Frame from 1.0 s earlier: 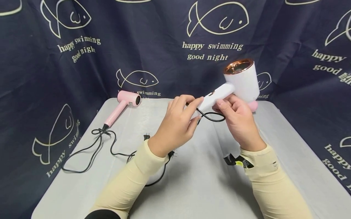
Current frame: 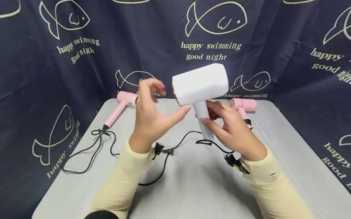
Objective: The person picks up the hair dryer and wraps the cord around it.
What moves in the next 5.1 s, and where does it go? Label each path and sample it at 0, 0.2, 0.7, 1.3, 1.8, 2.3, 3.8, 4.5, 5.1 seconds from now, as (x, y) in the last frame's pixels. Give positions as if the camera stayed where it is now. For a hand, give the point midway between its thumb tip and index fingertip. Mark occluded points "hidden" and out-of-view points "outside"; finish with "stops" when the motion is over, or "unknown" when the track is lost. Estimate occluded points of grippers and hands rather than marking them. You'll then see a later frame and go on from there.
white hair dryer with black cord: (199, 99) (188, 108) (174, 106) (148, 87) (161, 103) (162, 101) (164, 106) (167, 105) (162, 97)
left hand: (179, 97) (178, 95) (170, 90) (137, 74) (152, 83) (149, 80) (156, 85) (158, 84) (148, 78)
right hand: (205, 113) (200, 119) (206, 118) (229, 109) (238, 104) (230, 105) (227, 112) (219, 104) (212, 118)

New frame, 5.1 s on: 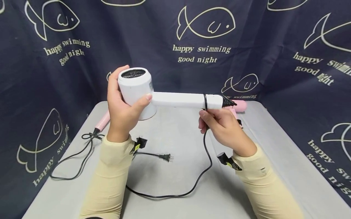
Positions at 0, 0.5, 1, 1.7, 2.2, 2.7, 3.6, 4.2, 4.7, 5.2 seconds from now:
white hair dryer with black cord: (155, 99) (149, 94) (151, 93) (152, 96) (160, 110) (160, 113) (156, 98) (157, 98) (157, 112) (158, 120)
left hand: (141, 80) (134, 78) (135, 77) (138, 79) (153, 92) (151, 92) (142, 79) (145, 81) (152, 93) (155, 99)
right hand: (204, 118) (194, 116) (196, 126) (202, 120) (212, 111) (209, 114) (194, 126) (197, 129) (201, 131) (197, 137)

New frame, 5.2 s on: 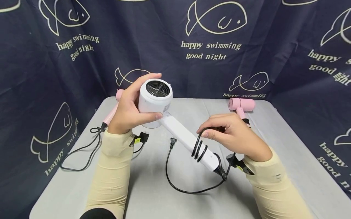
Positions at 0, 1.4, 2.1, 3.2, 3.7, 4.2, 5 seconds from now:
white hair dryer with black cord: (165, 117) (162, 92) (170, 108) (164, 99) (165, 94) (168, 96) (173, 111)
left hand: (163, 96) (149, 74) (164, 89) (153, 78) (152, 75) (155, 77) (168, 89)
right hand: (204, 135) (199, 132) (208, 118) (206, 122) (200, 130) (204, 131) (211, 117)

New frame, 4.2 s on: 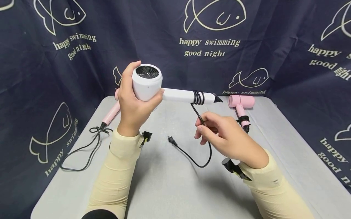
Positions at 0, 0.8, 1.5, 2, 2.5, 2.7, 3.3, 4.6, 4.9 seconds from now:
white hair dryer with black cord: (166, 94) (171, 110) (165, 108) (159, 95) (158, 91) (161, 92) (171, 104) (164, 105) (160, 95)
left hand: (152, 76) (166, 88) (155, 85) (145, 74) (143, 72) (147, 73) (163, 84) (154, 83) (147, 75)
right hand: (203, 129) (210, 116) (210, 117) (199, 121) (195, 126) (197, 127) (206, 127) (199, 129) (193, 123)

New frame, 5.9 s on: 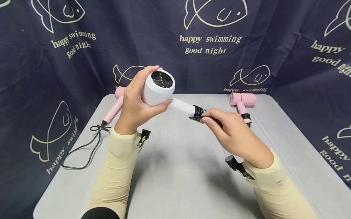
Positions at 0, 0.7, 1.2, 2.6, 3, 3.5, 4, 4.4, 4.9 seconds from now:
white hair dryer with black cord: (174, 103) (175, 113) (170, 102) (177, 103) (180, 115) (180, 125) (178, 121) (177, 112) (180, 99)
left hand: (166, 84) (167, 94) (159, 82) (171, 84) (179, 95) (182, 106) (177, 98) (175, 91) (172, 86)
right hand: (204, 122) (211, 121) (205, 122) (205, 130) (210, 130) (205, 128) (199, 126) (191, 127) (198, 116)

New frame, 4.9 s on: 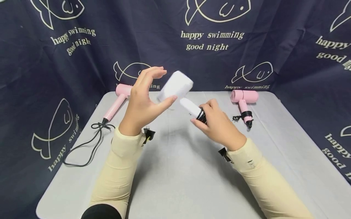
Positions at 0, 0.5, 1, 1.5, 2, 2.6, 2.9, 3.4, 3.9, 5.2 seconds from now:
white hair dryer with black cord: (181, 97) (219, 94) (222, 100) (222, 102) (221, 102) (220, 100) stops
left hand: (174, 84) (169, 84) (170, 85) (173, 88) (175, 90) (178, 93) (182, 97) (185, 100) (171, 92) (119, 110)
right hand: (200, 114) (227, 110) (230, 117) (230, 113) (231, 113) (230, 114) (229, 118) (231, 114) (232, 111) (226, 104)

